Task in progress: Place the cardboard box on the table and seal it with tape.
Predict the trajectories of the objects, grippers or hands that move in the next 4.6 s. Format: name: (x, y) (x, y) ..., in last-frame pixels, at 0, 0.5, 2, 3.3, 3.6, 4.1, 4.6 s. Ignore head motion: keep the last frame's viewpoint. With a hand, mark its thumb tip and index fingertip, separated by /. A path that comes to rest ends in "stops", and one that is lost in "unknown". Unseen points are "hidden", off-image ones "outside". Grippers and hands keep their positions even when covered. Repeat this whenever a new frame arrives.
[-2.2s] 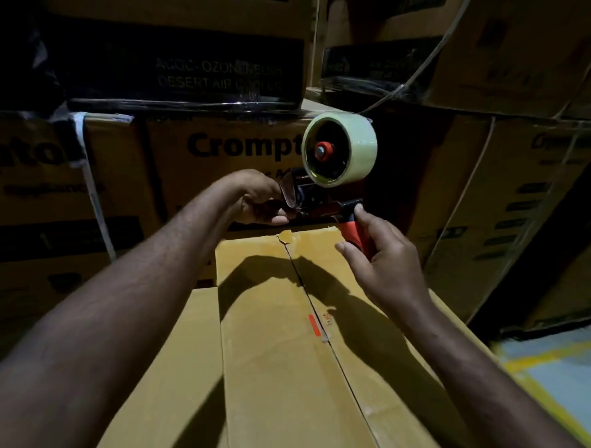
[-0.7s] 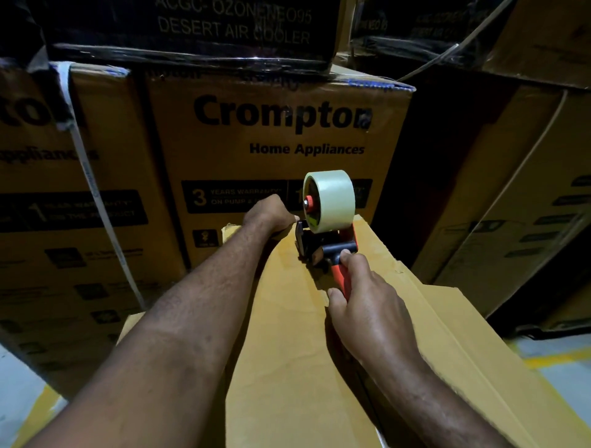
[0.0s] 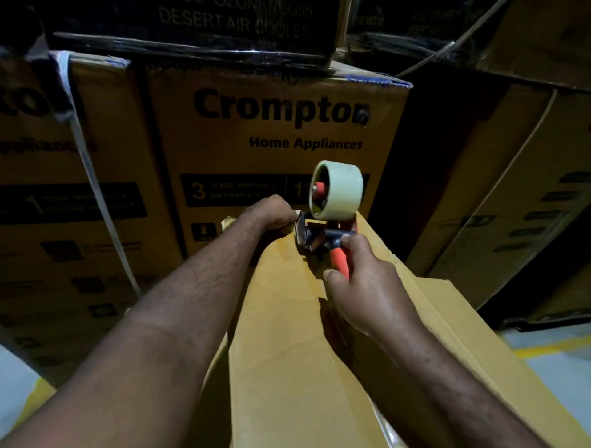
red-handled tape dispenser with clear tape roll: (331, 222) (331, 254) outside outside (434, 385) (436, 385) outside
left hand: (295, 216)/(291, 226) (300, 214)/(296, 205) (340, 276)/(340, 249) outside outside/(400, 423) outside/(377, 388) outside/(385, 393)
right hand: (329, 266)/(343, 235) (340, 304)/(346, 260) outside outside outside/(447, 391) outside/(445, 387) outside

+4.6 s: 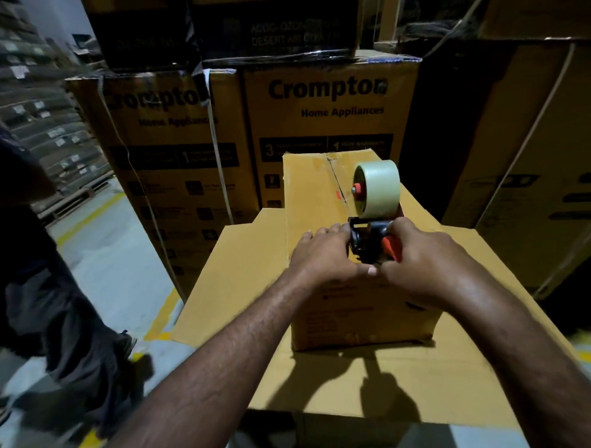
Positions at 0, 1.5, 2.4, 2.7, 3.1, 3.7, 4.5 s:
red-handled tape dispenser with clear tape roll: (376, 221) (382, 242) (402, 310) (409, 313) (415, 316) (408, 333) (391, 311)
left hand: (375, 266)/(352, 222) (361, 272)/(370, 238) (349, 270)/(388, 257) (350, 271)/(386, 260) (371, 279)/(384, 267) (379, 287)/(388, 259) (366, 275)/(378, 263)
right hand: (376, 263)/(387, 224) (382, 300)/(392, 245) (385, 387)/(415, 329) (391, 388)/(423, 335) (400, 390)/(428, 343) (388, 407)/(417, 356) (384, 374)/(415, 321)

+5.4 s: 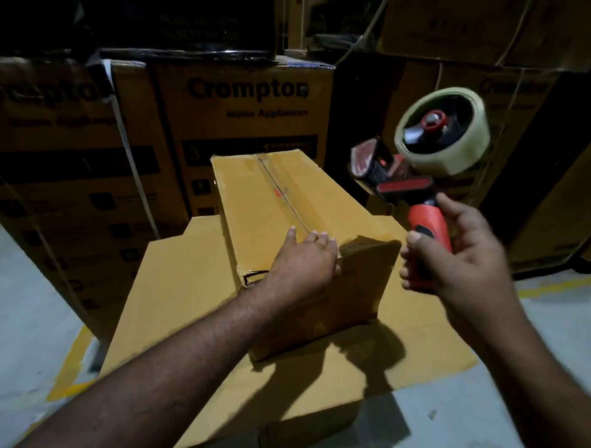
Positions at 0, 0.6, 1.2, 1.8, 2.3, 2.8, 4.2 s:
red-handled tape dispenser with clear tape roll: (417, 177) (355, 177) (343, 188) (315, 198) (300, 216) (283, 203) (226, 189)
brown boAt cardboard box: (300, 251) (300, 251) (297, 252) (297, 250) (308, 250) (317, 248) (317, 248)
left hand: (337, 263)/(331, 237) (342, 266)/(333, 255) (332, 277)/(327, 238) (271, 257)/(265, 227) (259, 261)/(235, 225) (201, 206)/(236, 230) (188, 207)/(188, 212)
right hand: (415, 238)/(436, 191) (351, 214)/(364, 186) (337, 221)/(347, 193) (320, 239)/(326, 204) (303, 258)/(309, 223) (302, 261)/(302, 211) (266, 256)/(258, 195)

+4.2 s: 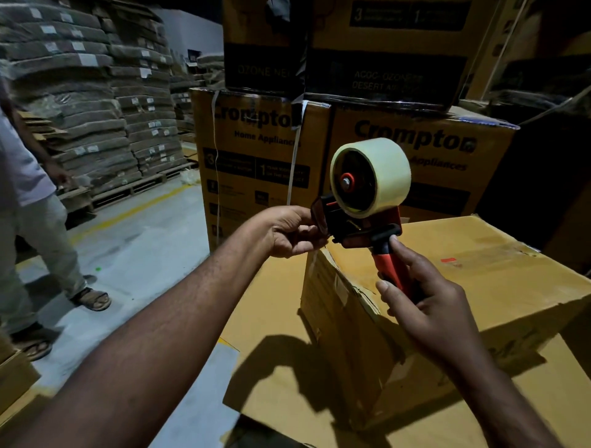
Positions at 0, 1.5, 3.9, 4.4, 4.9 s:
red-handled tape dispenser with clear tape roll: (368, 223) (340, 244) hidden (370, 315) (420, 369)
left hand: (327, 225)/(325, 228) (307, 230)/(312, 234) unknown
right hand: (380, 292)/(393, 236) (357, 307)/(365, 255) unknown

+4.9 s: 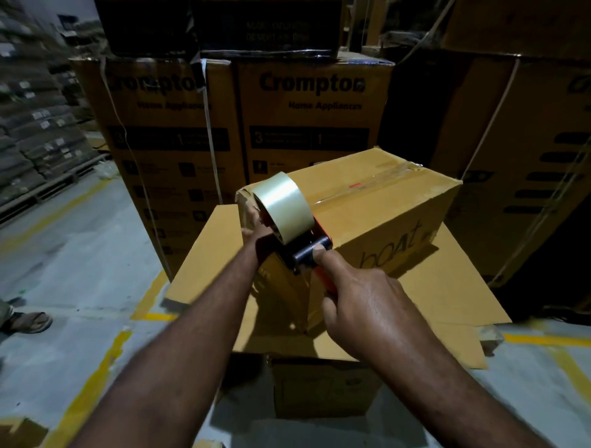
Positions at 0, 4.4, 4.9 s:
red-handled tape dispenser with clear tape roll: (298, 237) (342, 273) (330, 264)
left hand: (275, 213)/(259, 217) (328, 246)/(316, 233) unknown
right hand: (322, 284)/(312, 235) (382, 318)/(379, 267) (377, 318)/(366, 259)

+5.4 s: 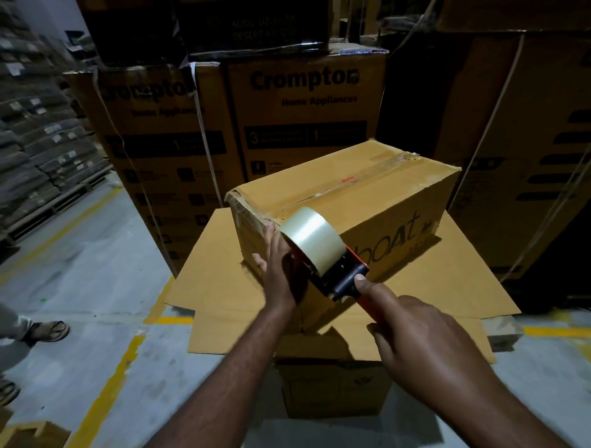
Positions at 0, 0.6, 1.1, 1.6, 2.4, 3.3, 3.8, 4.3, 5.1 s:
red-handled tape dispenser with clear tape roll: (330, 263) (379, 216) (377, 211) (296, 169) (268, 164) stops
brown boAt cardboard box: (338, 225) (338, 225) (343, 229) (351, 214) (338, 217) stops
left hand: (309, 248)/(285, 229) (297, 239)/(303, 231) (234, 230)/(230, 211) (243, 203)/(239, 198) (232, 184)/(223, 191) (233, 173)/(225, 180) (231, 172)/(238, 185) (236, 185)/(247, 200) (252, 224)/(239, 210)
right hand: (364, 318)/(361, 258) (409, 271)/(409, 214) (403, 263)/(404, 209) (304, 199)/(309, 173) (269, 185)/(276, 163) stops

